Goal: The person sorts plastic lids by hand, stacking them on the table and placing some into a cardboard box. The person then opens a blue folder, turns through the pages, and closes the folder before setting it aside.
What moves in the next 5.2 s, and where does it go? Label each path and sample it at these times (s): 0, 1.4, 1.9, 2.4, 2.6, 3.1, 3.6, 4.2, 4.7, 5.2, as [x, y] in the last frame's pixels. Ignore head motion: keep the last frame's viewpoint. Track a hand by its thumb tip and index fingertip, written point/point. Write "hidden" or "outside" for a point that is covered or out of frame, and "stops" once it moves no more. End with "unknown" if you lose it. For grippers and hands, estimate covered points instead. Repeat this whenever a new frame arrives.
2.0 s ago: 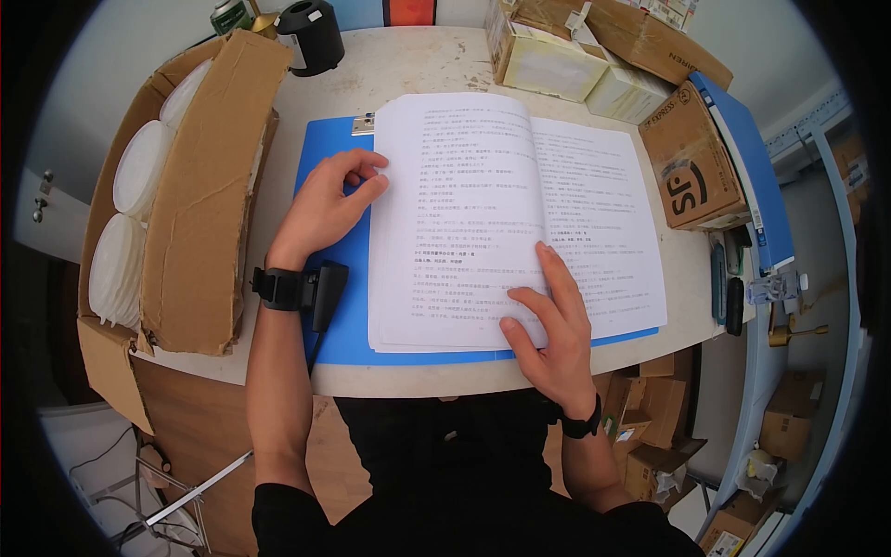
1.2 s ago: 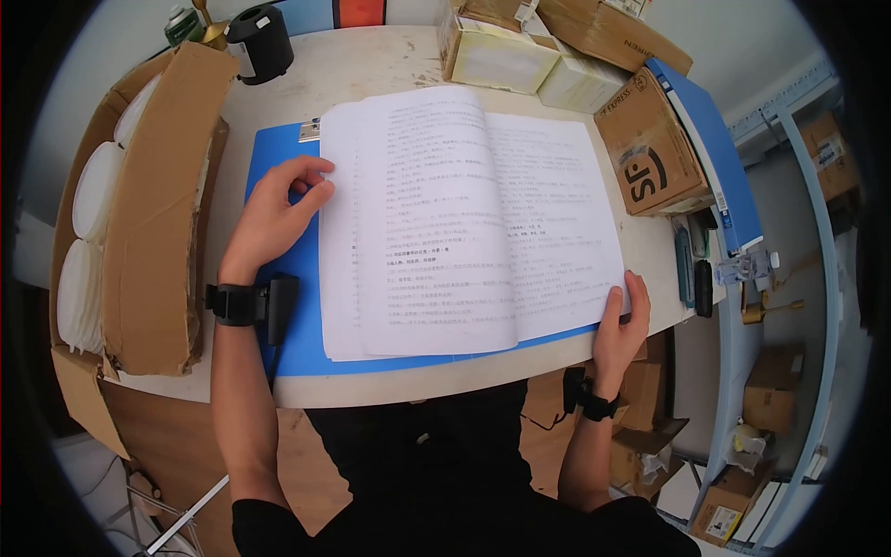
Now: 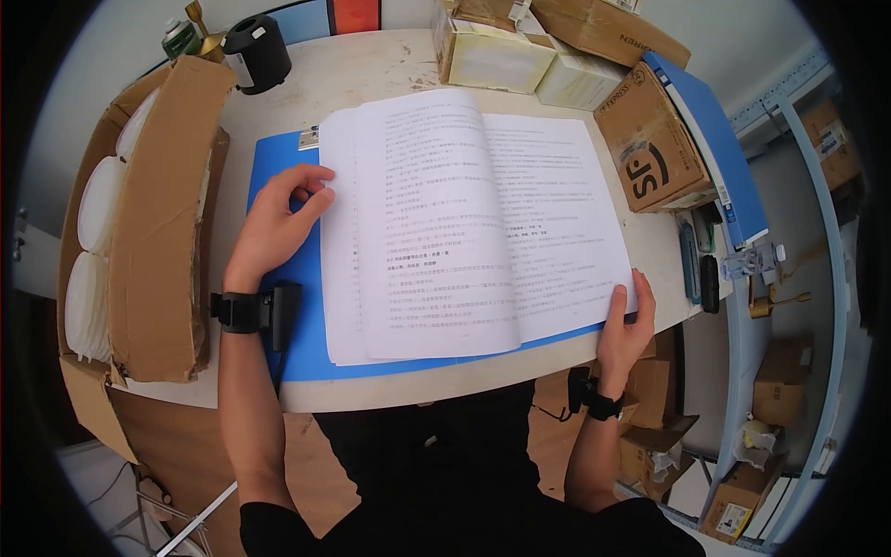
right hand: [621, 289]/[634, 272] [489, 342]/[498, 293] [480, 347]/[478, 306] [473, 348]/[471, 310] [473, 351]/[472, 315] [466, 356]/[474, 312] [469, 356]/[485, 294] stops

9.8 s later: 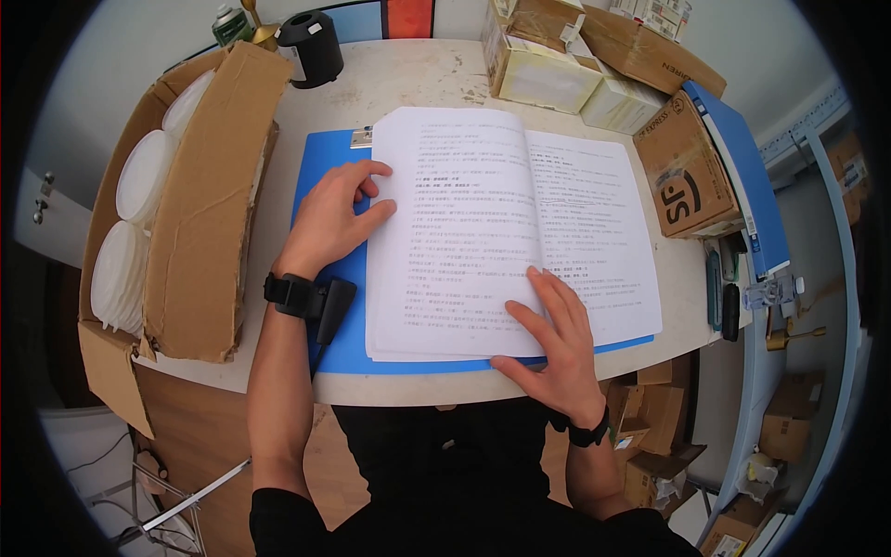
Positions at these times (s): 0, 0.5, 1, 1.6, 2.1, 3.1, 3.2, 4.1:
bound stack of printed white pages: [515, 235] [515, 237] [525, 244] [527, 241] [540, 237] [530, 241] [528, 241] [519, 235]
right hand: [497, 357]/[511, 308] [497, 359]/[512, 309] [638, 309]/[659, 291] [640, 308]/[660, 292] [568, 329]/[583, 306] [495, 346]/[503, 307] [491, 342]/[498, 309] [498, 338]/[525, 287]

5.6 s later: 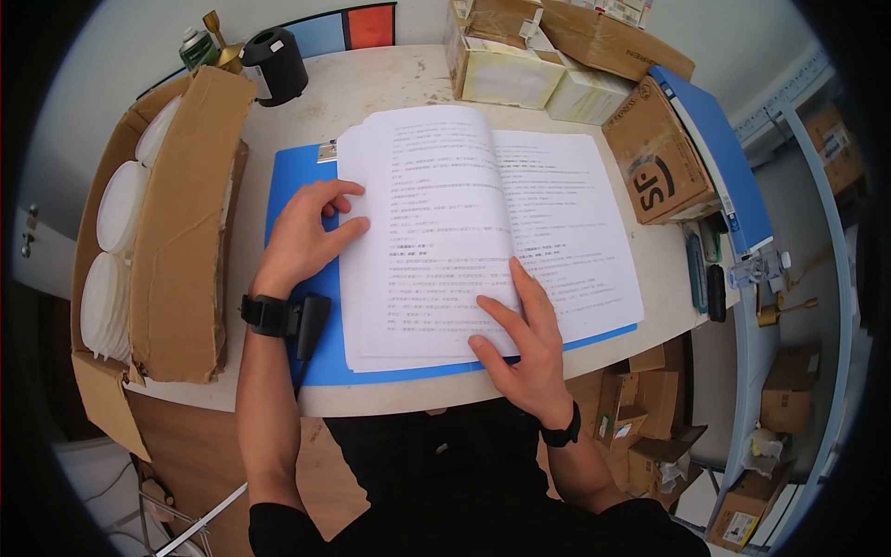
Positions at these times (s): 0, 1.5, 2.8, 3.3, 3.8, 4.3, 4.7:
left hand: [358, 227]/[356, 196] [362, 233]/[355, 198] [366, 234]/[361, 199] [367, 233]/[362, 199] [368, 233]/[363, 199] [365, 231]/[360, 200] [357, 204]/[356, 192]
right hand: [476, 339]/[485, 301] [581, 308]/[593, 283] [626, 293]/[640, 283] [625, 296]/[639, 286] [628, 295]/[637, 286] [515, 329]/[522, 315] [484, 356]/[499, 348]

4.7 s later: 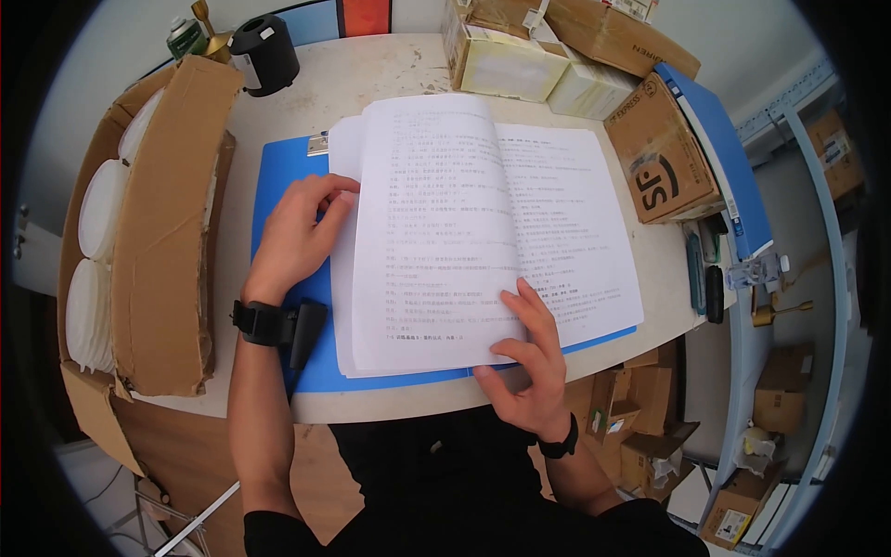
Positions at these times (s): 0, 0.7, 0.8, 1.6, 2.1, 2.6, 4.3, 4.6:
left hand: [349, 200]/[348, 187] [366, 236]/[364, 193] stops
right hand: [483, 362]/[499, 354] [614, 302]/[629, 285] [620, 298]/[637, 280] [622, 298]/[639, 282] [632, 300]/[641, 288] stops

